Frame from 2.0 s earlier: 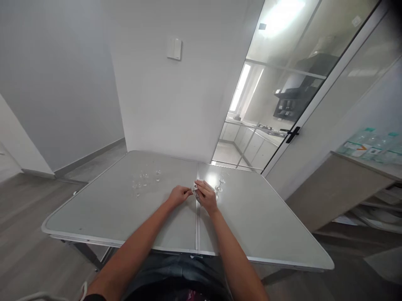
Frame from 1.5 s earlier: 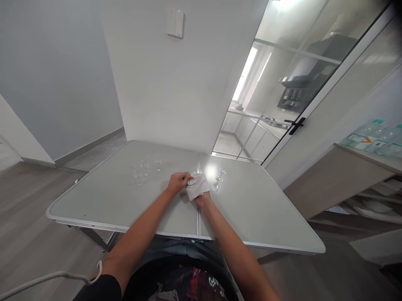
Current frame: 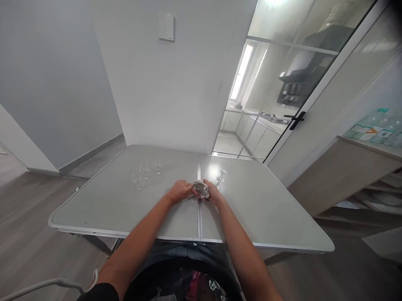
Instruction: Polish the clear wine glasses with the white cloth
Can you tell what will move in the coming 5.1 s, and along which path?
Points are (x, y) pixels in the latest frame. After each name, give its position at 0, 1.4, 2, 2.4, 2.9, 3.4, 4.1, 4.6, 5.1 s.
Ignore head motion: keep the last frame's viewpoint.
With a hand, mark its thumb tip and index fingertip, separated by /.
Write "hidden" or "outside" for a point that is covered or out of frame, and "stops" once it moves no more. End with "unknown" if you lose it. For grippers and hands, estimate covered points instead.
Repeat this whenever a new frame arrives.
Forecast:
white cloth: (202, 190) hidden (197, 185) (196, 189) (196, 192) (194, 190) (195, 183) stops
clear wine glass: (199, 188) (201, 181) (198, 176) (191, 178) (193, 180) (191, 179) stops
left hand: (197, 192)/(193, 190) (196, 180)/(197, 175) (194, 176)/(197, 173) (193, 177)/(193, 172) (190, 177)/(194, 173) (191, 175)/(192, 172) (193, 177)/(191, 171) stops

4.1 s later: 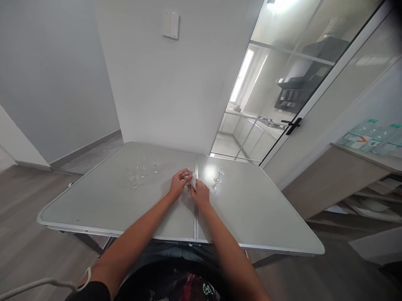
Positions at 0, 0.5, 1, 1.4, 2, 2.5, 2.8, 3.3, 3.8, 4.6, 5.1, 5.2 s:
left hand: (191, 177)/(190, 171) (193, 177)/(191, 171) (192, 178)/(190, 170) (189, 178)/(194, 171) (189, 179)/(192, 171) (186, 177)/(190, 170) (182, 173)/(179, 163) (196, 182)/(195, 178) (192, 177)/(191, 176) stops
right hand: (189, 186)/(192, 187) (190, 185)/(192, 187) (189, 185)/(192, 187) (192, 185)/(191, 191) (191, 185)/(191, 192) (193, 180)/(191, 188) (203, 176)/(199, 177) (197, 178)/(195, 179) stops

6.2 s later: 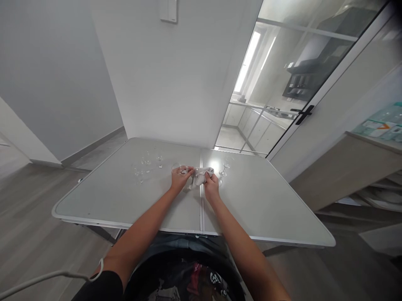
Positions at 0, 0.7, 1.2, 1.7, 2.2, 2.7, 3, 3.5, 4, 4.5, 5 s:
white cloth: (199, 177) (196, 180) (209, 173) (209, 176) (208, 189) (202, 177) (199, 171) (199, 173) (196, 180) (194, 179) (195, 172)
clear wine glass: (185, 171) (185, 170) (200, 167) (205, 174) (206, 187) (207, 173) (202, 165) (200, 166) (194, 169) (190, 168) (188, 166)
left hand: (195, 170)/(194, 170) (195, 169)/(194, 169) (200, 174)/(199, 179) (203, 182)/(196, 190) (202, 191)/(200, 192) (202, 178)/(201, 185) (199, 176)/(199, 181) (193, 178)/(195, 181) (194, 167)/(194, 164) (191, 167)/(191, 162) (191, 167)/(189, 160)
right hand: (205, 172)/(203, 173) (203, 173)/(202, 175) (217, 168)/(208, 168) (208, 175)/(208, 171) (199, 183)/(207, 185) unknown

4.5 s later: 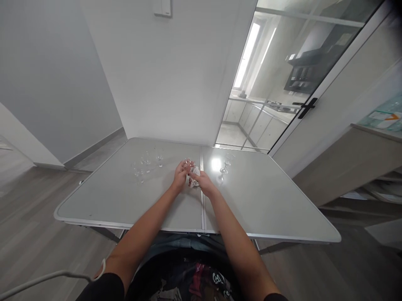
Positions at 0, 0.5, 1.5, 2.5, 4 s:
white cloth: (194, 177) (195, 171) (201, 176) (239, 174) (238, 172)
clear wine glass: (189, 167) (188, 165) (185, 167) (231, 170) (229, 169)
left hand: (191, 166)/(190, 160) (190, 165)/(188, 159) (192, 165)/(184, 155) (199, 171)/(197, 165) (188, 168)/(188, 169)
right hand: (190, 172)/(191, 176) (195, 173)/(193, 174) (195, 176)/(195, 172) (234, 174)/(234, 174) (233, 171)/(235, 171)

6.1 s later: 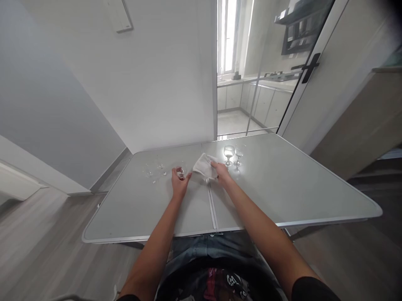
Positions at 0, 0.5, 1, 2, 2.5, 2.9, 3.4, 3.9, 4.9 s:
white cloth: (205, 166) (199, 169) (201, 172) (205, 179) (205, 178) (204, 180) (204, 177) stops
clear wine glass: (181, 171) (192, 175) (196, 178) (202, 181) (201, 179) (201, 182) (200, 179) stops
left hand: (190, 172)/(183, 169) (199, 181)/(192, 173) (202, 185)/(195, 176) (198, 187)/(197, 181) (195, 183)/(196, 177) stops
right hand: (210, 161)/(210, 164) (203, 173)/(199, 166) unknown

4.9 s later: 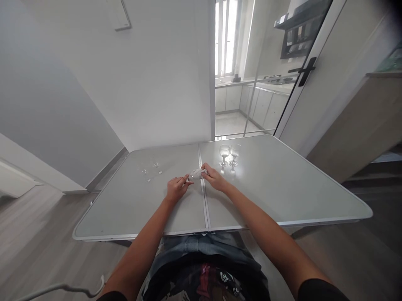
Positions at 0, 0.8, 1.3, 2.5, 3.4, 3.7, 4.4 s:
white cloth: (197, 174) (199, 178) (198, 176) hidden (188, 177) (203, 188) (192, 176)
clear wine glass: (194, 176) (196, 179) (195, 178) (192, 180) (191, 182) (200, 185) (194, 182)
left hand: (191, 182)/(190, 176) (193, 184)/(192, 178) (193, 183)/(191, 177) (197, 190)/(196, 189) (191, 185)/(190, 187) (196, 188)/(195, 184) (192, 184)/(191, 186)

